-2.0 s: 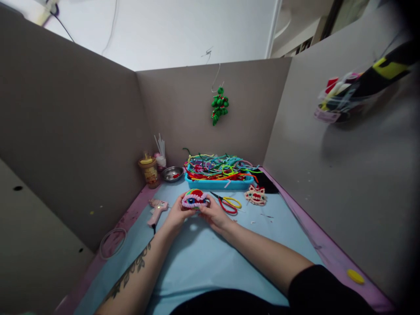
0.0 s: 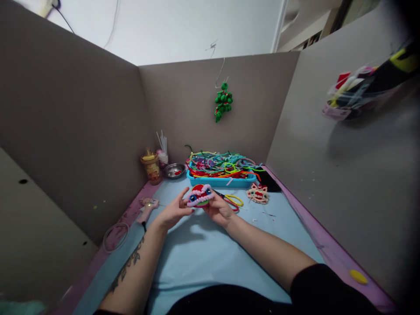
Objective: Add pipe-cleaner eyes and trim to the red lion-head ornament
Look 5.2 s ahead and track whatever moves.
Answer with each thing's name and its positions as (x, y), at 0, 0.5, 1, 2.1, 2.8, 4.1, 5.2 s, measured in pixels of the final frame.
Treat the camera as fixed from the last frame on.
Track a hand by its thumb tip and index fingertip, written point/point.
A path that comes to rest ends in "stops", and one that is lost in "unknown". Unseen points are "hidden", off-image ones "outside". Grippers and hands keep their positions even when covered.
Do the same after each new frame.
red and lilac lion-head ornament: (200, 196) (197, 198) (194, 199) (195, 204) stops
left hand: (193, 211)/(191, 189) (188, 196)/(193, 190) (191, 198)/(191, 192) stops
right hand: (207, 203)/(206, 189) (204, 204)/(203, 192) (204, 203)/(202, 202) (203, 205)/(199, 206) (204, 204)/(201, 204) (203, 208)/(197, 203) (202, 210)/(196, 202)

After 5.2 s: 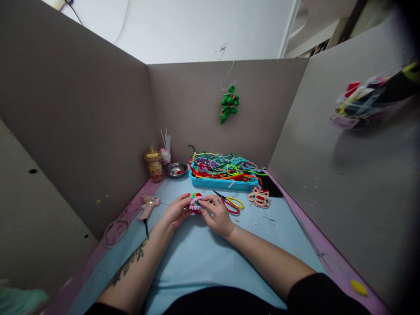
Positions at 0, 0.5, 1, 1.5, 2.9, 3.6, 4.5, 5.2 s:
red and lilac lion-head ornament: (196, 203) (195, 200) (194, 199) (200, 196) (200, 199) (201, 199) (214, 190) (204, 192)
right hand: (204, 210)/(198, 202) (209, 203)/(210, 192) (202, 209)/(201, 194) (206, 206)/(206, 191) (208, 207)/(208, 194) (208, 208)/(207, 195) (219, 200)/(222, 190) (215, 202)/(215, 191)

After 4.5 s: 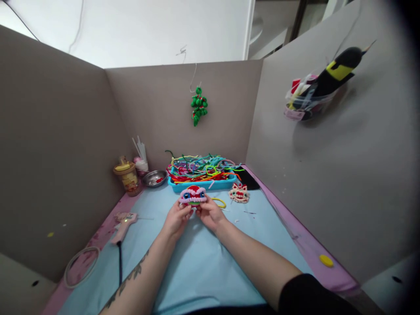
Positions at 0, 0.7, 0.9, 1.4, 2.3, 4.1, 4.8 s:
red and lilac lion-head ornament: (193, 196) (183, 199) (177, 199) (178, 204) (180, 211) (186, 207) (186, 207)
left hand: (195, 207)/(189, 196) (181, 205)/(180, 200) (176, 204)/(174, 200) (177, 210)/(175, 206) (179, 212)/(166, 207) (172, 217)/(171, 211) (172, 212)/(176, 212)
right hand: (199, 206)/(201, 194) (194, 209)/(194, 196) (204, 190)/(206, 183) (207, 171)/(205, 170) (184, 175)/(181, 176) unknown

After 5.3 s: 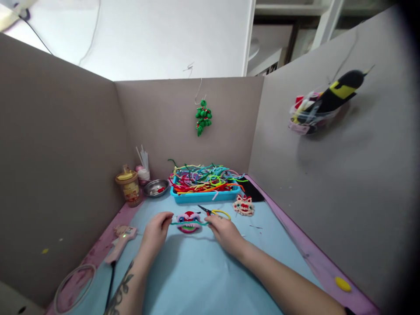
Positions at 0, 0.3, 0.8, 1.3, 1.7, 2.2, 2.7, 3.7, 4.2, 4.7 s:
teal pipe cleaner: (189, 223) (187, 218) (166, 254) (162, 248) (157, 252) (179, 229) (156, 252) hidden hidden hidden
left hand: (171, 218)/(174, 217) (165, 216)/(168, 213) (195, 239)/(200, 233) (192, 234)/(198, 231) (187, 229)/(192, 226) (178, 223)/(181, 221) (191, 233)/(197, 230) (198, 238)/(202, 224) (188, 228)/(193, 224) (183, 224)/(186, 220)
right hand: (211, 225)/(204, 221) (216, 221)/(210, 218) (203, 241)/(198, 243) (223, 215)/(221, 216) (233, 222)/(228, 216) (237, 216)/(231, 213) (218, 222)/(217, 222) (227, 169)/(225, 173) (229, 183)/(225, 180) (236, 168)/(235, 170)

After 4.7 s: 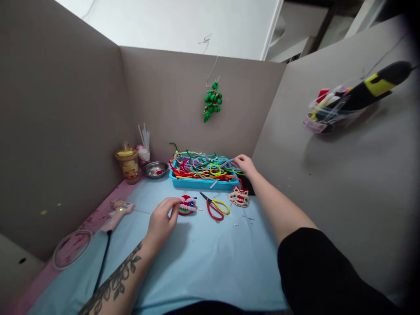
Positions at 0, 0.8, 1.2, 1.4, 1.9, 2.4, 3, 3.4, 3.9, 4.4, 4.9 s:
red and yellow scissors: (215, 206) (215, 206) (215, 206) (215, 206) (211, 203) (218, 197) (218, 196) (225, 201) stops
lilac pipe cleaner: (226, 163) (197, 215) (158, 230) (156, 229) (160, 225) (161, 223) (160, 219) (161, 217) (157, 218) (173, 206) (173, 206)
left hand: (178, 205)/(182, 202) (191, 219)/(195, 215) (195, 224)/(200, 216) (194, 224)/(197, 222) (191, 228)/(198, 228) (193, 228)/(199, 229) (188, 218)/(196, 211) (194, 214)/(197, 212) (194, 213)/(193, 215) (194, 213)/(194, 214) (197, 219)/(197, 217)
right hand: (237, 159)/(235, 162) (204, 220)/(201, 216) (202, 222)/(198, 223) (202, 223)/(198, 221) (209, 212)/(208, 208) (217, 205)/(213, 204) (217, 199)/(215, 198) (201, 213)/(199, 206) (204, 213)/(197, 209) (200, 219)/(195, 214) (199, 219)/(196, 212)

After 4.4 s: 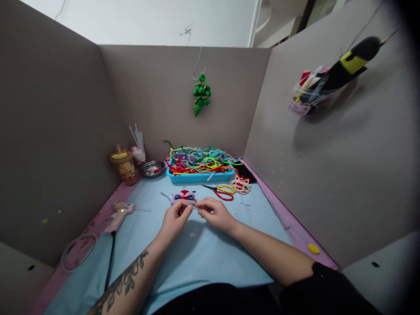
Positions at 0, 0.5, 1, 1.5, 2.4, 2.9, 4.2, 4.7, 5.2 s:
lilac pipe cleaner: (171, 202) (171, 202) (171, 202) (171, 202) (166, 204) (168, 204) (151, 230) stops
right hand: (199, 211)/(194, 207) (197, 211)/(194, 205) (197, 210)/(194, 208) (198, 209)/(195, 207) (198, 214)/(194, 217) (200, 211)/(196, 214) (199, 210)/(195, 211) stops

